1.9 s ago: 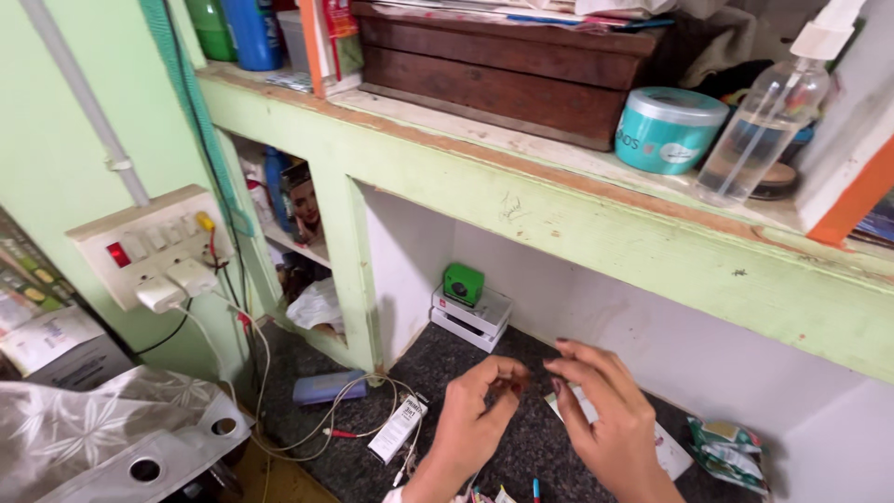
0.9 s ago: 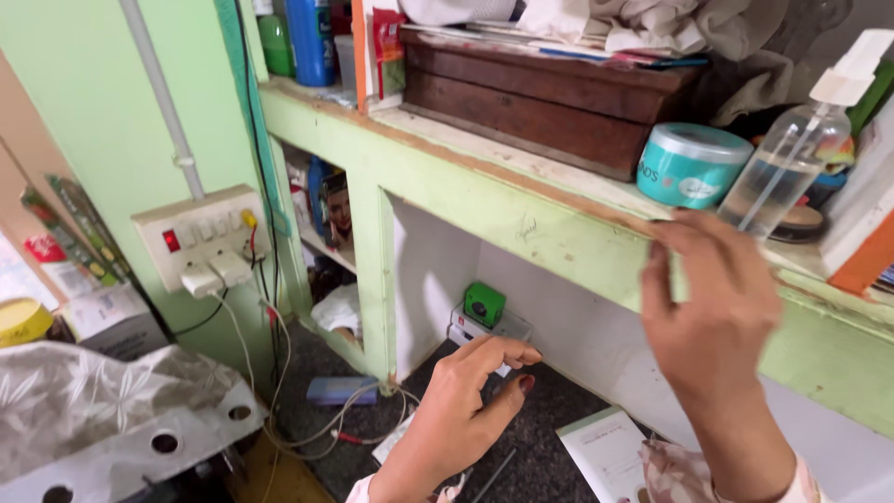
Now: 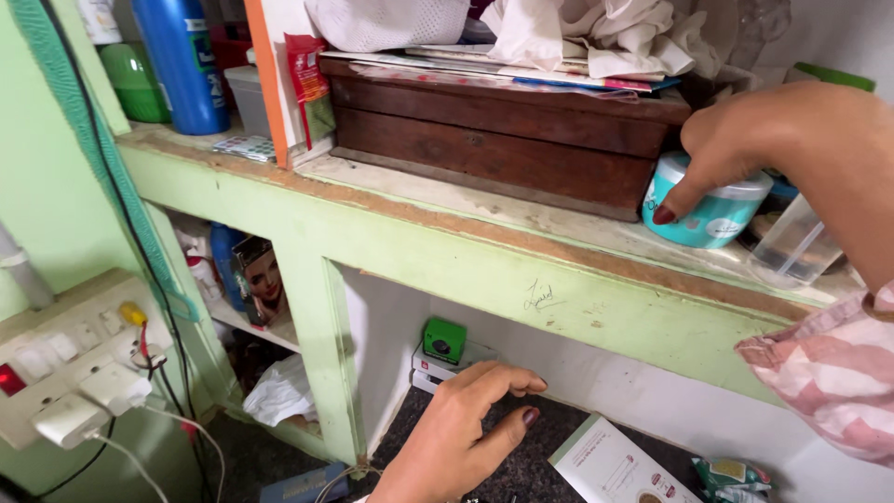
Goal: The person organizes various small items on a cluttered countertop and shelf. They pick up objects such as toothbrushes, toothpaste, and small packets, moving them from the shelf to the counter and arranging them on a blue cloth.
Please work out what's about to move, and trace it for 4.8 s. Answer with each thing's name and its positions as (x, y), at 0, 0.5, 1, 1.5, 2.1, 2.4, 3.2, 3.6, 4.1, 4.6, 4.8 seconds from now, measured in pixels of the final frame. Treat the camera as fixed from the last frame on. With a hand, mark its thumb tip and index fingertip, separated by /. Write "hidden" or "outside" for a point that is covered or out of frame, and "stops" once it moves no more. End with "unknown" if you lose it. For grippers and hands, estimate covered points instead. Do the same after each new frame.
teal Pond's cream jar: (703, 203) (710, 190) (478, 475) (432, 496) outside outside outside outside stops
left hand: (529, 419)/(537, 389) (531, 417)/(538, 386) (498, 474)/(505, 408) (423, 502)/(420, 453) outside outside outside outside (327, 380)/(326, 350) (301, 228)/(291, 226) (304, 145)/(295, 142)
right hand: (669, 217)/(723, 167) (682, 224)/(734, 161) (500, 462)/(487, 427) unknown

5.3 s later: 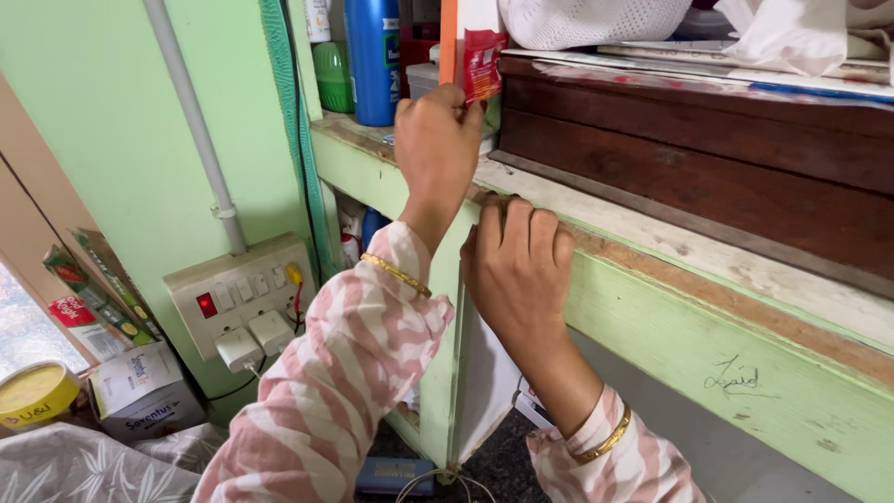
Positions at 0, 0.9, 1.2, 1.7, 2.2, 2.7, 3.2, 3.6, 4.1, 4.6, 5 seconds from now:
red and green sachet: (483, 77) (425, 378) (472, 410) (460, 470) (449, 488) (446, 499) (441, 493) stops
left hand: (477, 105)/(465, 107) (392, 404)/(385, 391) (438, 430)/(434, 417) (443, 487)/(441, 481) (442, 494)/(425, 470) (436, 489)/(412, 462) (533, 488)/(533, 453) outside unknown
right hand: (489, 227)/(499, 208) (477, 411)/(473, 364) (498, 438)/(495, 421) (487, 492)/(486, 456) (479, 496)/(479, 460) (487, 485)/(485, 455) (554, 499)/(552, 474) outside unknown

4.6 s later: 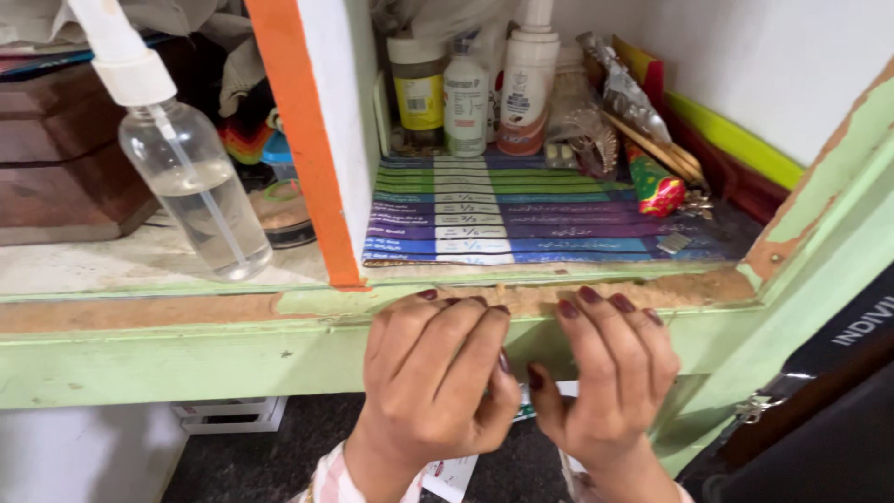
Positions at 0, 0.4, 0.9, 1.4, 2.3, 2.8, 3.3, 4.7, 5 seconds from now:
clear bag of gold jewelry: (584, 129) (584, 129) (562, 125) (537, 237) (482, 491) outside outside outside outside
left hand: (495, 352)/(495, 306) (506, 365)/(500, 311) (486, 367)/(484, 316) (495, 359)/(495, 316) (461, 499)/(449, 498) outside/(463, 502) outside outside outside
right hand: (540, 347)/(572, 304) (618, 167)/(628, 152) (590, 142)/(606, 124) unknown

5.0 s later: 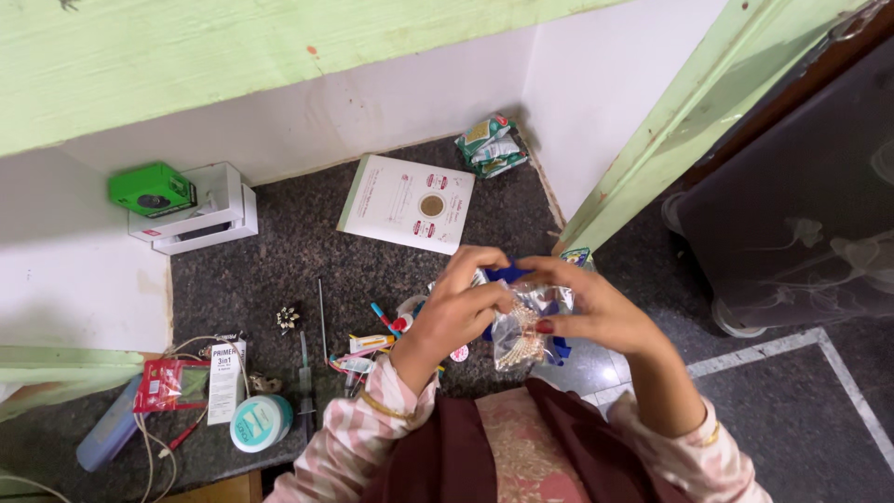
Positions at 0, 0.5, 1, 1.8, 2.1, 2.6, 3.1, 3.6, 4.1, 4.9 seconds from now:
clear bag of gold jewelry: (528, 324) (519, 313) (538, 263) (548, 236) (548, 236) (548, 236) (529, 270) (524, 252) (510, 230) (510, 244)
clear cotton swab packet with pink-blue label: (479, 279) (479, 279) (479, 279) (475, 255) (493, 278) (498, 272) (492, 284) (488, 259) (467, 233) (472, 257)
blue cloth: (538, 328) (538, 328) (538, 328) (538, 328) (538, 328) (538, 328) (538, 328) (538, 328) (538, 328) (541, 305)
left hand: (497, 303)/(502, 299) (501, 309)/(509, 290) (507, 278)/(509, 264) (463, 272)/(471, 264) (480, 303)/(490, 294) (502, 299)/(505, 287) (502, 312)/(490, 272) (483, 262)/(482, 254) (461, 255)/(455, 242) (495, 300)/(508, 283)
right hand: (542, 325)/(525, 265) (525, 322)/(525, 313) (543, 273)/(542, 275) (570, 312)/(535, 295) (584, 301)/(546, 283) (616, 286)/(592, 259) (528, 291)/(554, 259) (531, 259)/(529, 247) (525, 258)/(532, 229) (519, 336)/(519, 311)

